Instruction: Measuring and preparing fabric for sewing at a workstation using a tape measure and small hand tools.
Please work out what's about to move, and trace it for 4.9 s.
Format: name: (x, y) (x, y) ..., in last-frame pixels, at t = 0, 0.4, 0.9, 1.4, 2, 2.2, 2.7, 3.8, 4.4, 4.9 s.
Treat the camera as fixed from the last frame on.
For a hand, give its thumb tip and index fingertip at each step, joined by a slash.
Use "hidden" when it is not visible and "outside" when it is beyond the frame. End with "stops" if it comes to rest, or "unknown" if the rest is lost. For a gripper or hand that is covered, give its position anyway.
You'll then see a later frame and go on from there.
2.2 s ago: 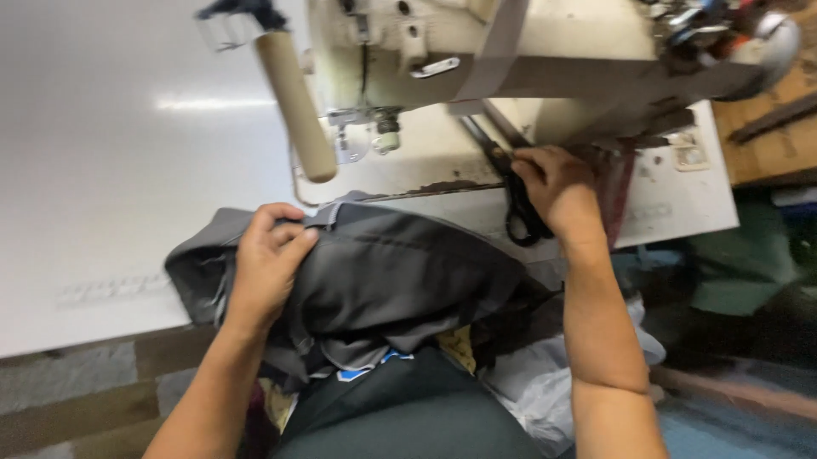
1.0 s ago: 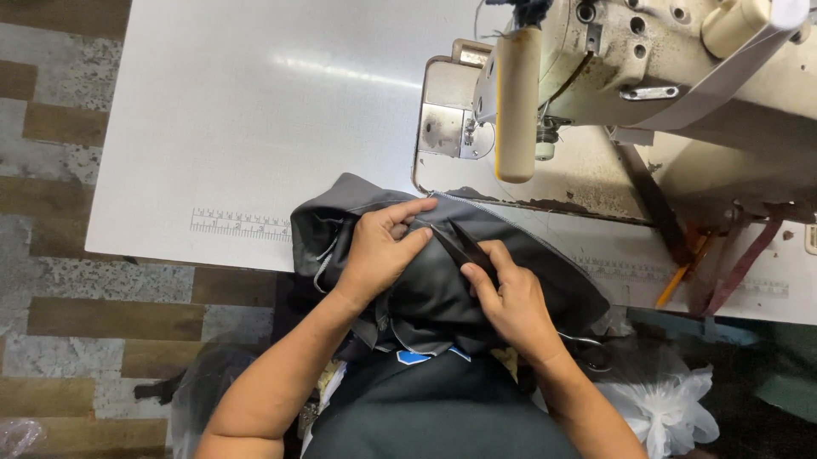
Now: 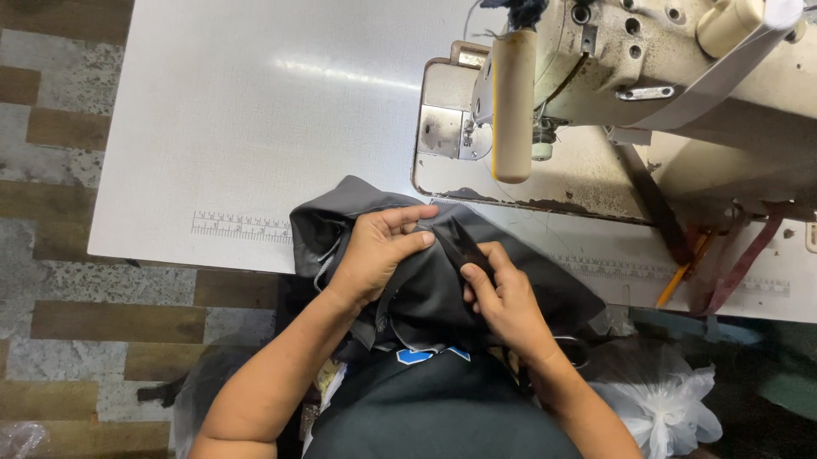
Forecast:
black tailor's scissors: (506, 296) (534, 276) (521, 265) (522, 265) (538, 244) (552, 254) (527, 269) (510, 319) (513, 316) (508, 321)
left hand: (434, 240)/(433, 211) (442, 253)/(441, 211) (433, 252)/(436, 200) (437, 255)/(439, 198) (440, 247)/(443, 197) (436, 245)/(434, 196) (445, 252)/(438, 207) (447, 252)/(448, 225) (452, 253)/(451, 223) (455, 256)/(450, 224)
right hand: (469, 267)/(464, 260) (475, 265)/(476, 258) (461, 256)/(463, 251) (462, 250)/(457, 252) (474, 234)/(472, 226) (501, 226)/(488, 202) (461, 262)/(464, 256) (476, 293)/(465, 283) (477, 287)/(466, 278) (479, 286)/(467, 277)

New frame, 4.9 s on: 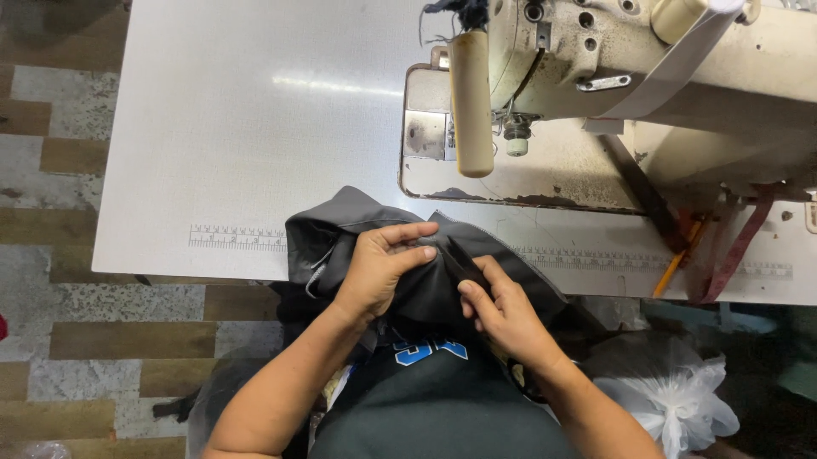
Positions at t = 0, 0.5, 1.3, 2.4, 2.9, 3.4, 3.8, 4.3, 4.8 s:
black tailor's scissors: (498, 316) (521, 292) (521, 281) (533, 257) (533, 281) (524, 282) (526, 283) (531, 331) (509, 338)
dark gray fabric garment: (421, 273) (418, 274) (418, 278) (414, 265) (409, 271) (410, 271) (407, 270) (403, 269) (394, 269)
left hand: (441, 254)/(435, 224) (443, 260)/(439, 222) (434, 259)/(437, 215) (440, 287)/(438, 276) (451, 294)/(448, 270) (453, 290)/(447, 276) (456, 295)/(454, 284) (449, 276)/(448, 265) (456, 293)/(455, 274)
right hand: (468, 283)/(456, 275) (475, 273)/(468, 270) (457, 266)/(462, 260) (473, 247)/(484, 244) (474, 261)/(491, 272) (471, 265)/(485, 278) (468, 263)/(476, 266) (499, 292)/(485, 298) (464, 298)/(469, 298)

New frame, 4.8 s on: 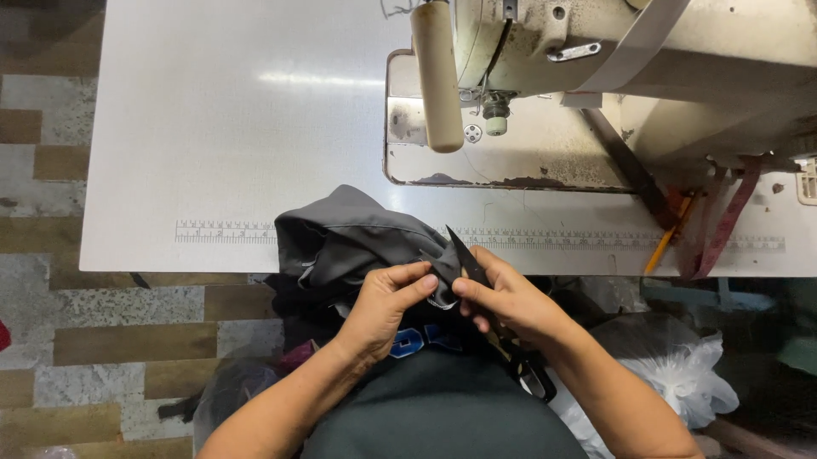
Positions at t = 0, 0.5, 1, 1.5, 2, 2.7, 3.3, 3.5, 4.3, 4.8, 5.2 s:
black tailor's scissors: (497, 319) (497, 322) (503, 312) (505, 301) (518, 326) (495, 318) (494, 322) (492, 315) (497, 315) (499, 323) (501, 303)
dark gray fabric garment: (380, 255) (380, 255) (387, 263) (384, 262) (383, 262) (376, 259) (379, 261) (377, 258) (409, 317) (421, 306) (439, 301)
left hand: (442, 276)/(442, 257) (443, 284)/(443, 264) (430, 288)/(431, 277) (436, 282)/(436, 264) (447, 267)/(446, 254) (444, 273)/(441, 250) (445, 279)/(447, 262) (445, 286)/(449, 278) (433, 291)/(438, 285) (434, 272)/(435, 263) (438, 285)/(441, 276)
right hand: (450, 280)/(456, 281) (449, 282)/(452, 287) (464, 285)/(460, 274) (453, 257)/(460, 264) (483, 300)/(472, 305) (453, 283)/(454, 286) (450, 285)/(449, 289) (446, 277)/(446, 283) (450, 300)/(448, 269) (438, 293)/(446, 280) (461, 261)/(465, 257)

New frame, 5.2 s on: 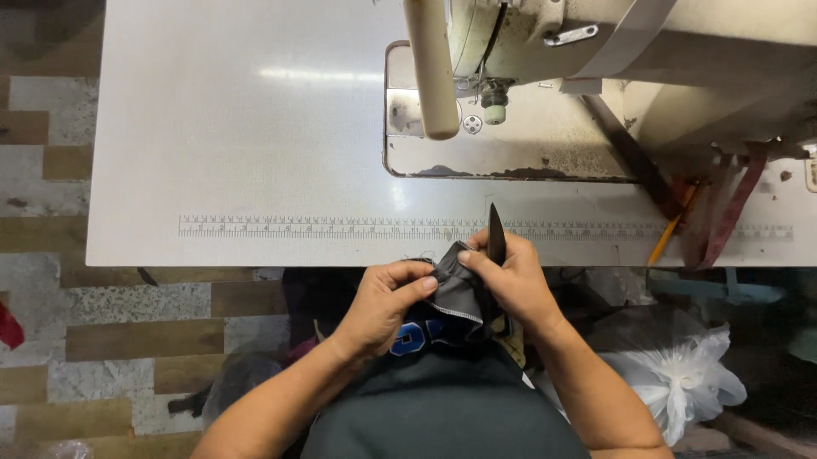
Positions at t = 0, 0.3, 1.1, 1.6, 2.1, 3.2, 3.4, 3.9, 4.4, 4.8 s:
black tailor's scissors: (503, 297) (535, 311) (504, 321) (503, 326) (492, 318) (500, 301) (503, 307) (511, 324) (506, 323) (525, 338)
left hand: (439, 280)/(442, 271) (449, 270)/(449, 258) (445, 278)/(448, 261) (450, 287)/(452, 274) (456, 294)/(456, 288) (436, 294)/(438, 286) (439, 302)/(445, 295) (445, 291)/(445, 278) (448, 286)/(446, 274) (456, 286)/(454, 271)
right hand: (462, 256)/(466, 251) (514, 268)/(504, 266) (463, 287)/(466, 291) (461, 295)/(466, 300) (450, 281)/(451, 287) (452, 277)/(457, 269) (450, 278)/(456, 271) (480, 271)/(484, 255) (457, 286)/(461, 285) (481, 301)/(472, 306)

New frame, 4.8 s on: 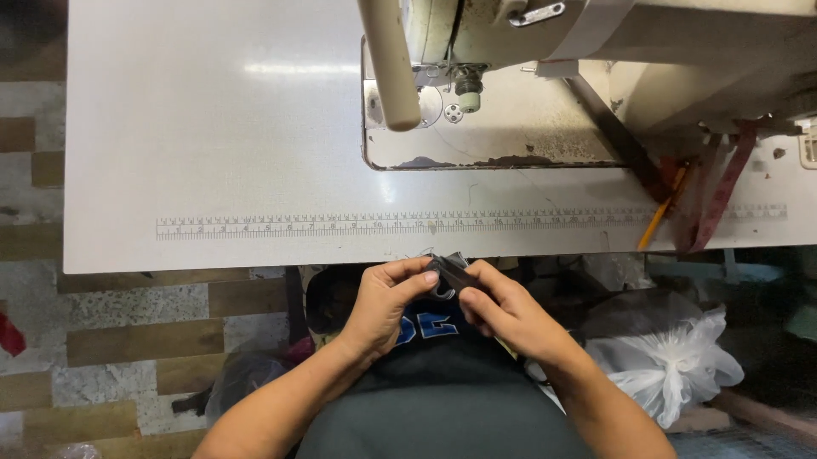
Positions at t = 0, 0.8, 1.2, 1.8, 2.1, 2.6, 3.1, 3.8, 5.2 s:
black tailor's scissors: (509, 326) (488, 308) (504, 315) (502, 318) (493, 313) (523, 296) (551, 323) (543, 312) (518, 271)
left hand: (438, 276)/(437, 260) (450, 284)/(450, 271) (431, 290)/(436, 281) (430, 273)/(432, 265) (430, 278)/(435, 268) (422, 263)/(425, 254) (428, 263)/(430, 255) (429, 264)/(426, 253) (432, 261)/(422, 265)
right hand: (463, 290)/(455, 296) (442, 267)/(441, 276) (456, 297)/(457, 252) (439, 269)/(432, 264) (442, 257)/(436, 256) (470, 262)/(469, 243) (481, 296)/(483, 277) (463, 277)/(461, 262) (442, 263)/(443, 243)

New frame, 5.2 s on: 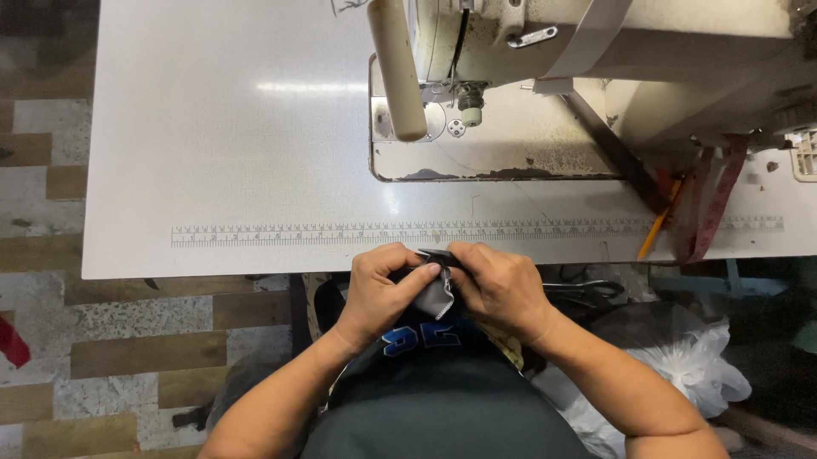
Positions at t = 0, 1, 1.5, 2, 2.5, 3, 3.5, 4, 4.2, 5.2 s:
black tailor's scissors: (521, 279) (504, 246) (525, 191) (521, 179) stops
dark gray fabric garment: (431, 296) (394, 275) (391, 259) (342, 344) (477, 278) (414, 262) (407, 240) (401, 243) (398, 242) (413, 237)
left hand: (438, 267)/(427, 271) (399, 249)/(392, 248) (387, 237)/(386, 225) (245, 355)/(252, 332) (279, 185)/(289, 205) (320, 183)/(336, 192) (328, 207)/(306, 159) (322, 204)/(297, 147) (320, 203)/(289, 145) (209, 179)/(197, 155)
right hand: (447, 270)/(448, 251) (419, 246)/(411, 235) (436, 183)/(427, 167) (393, 330)/(390, 311) (681, 235)/(675, 220) (343, 193)/(337, 188) (345, 191)/(341, 188) (344, 190)/(346, 186) (353, 178)/(352, 176) (350, 174)/(339, 173)

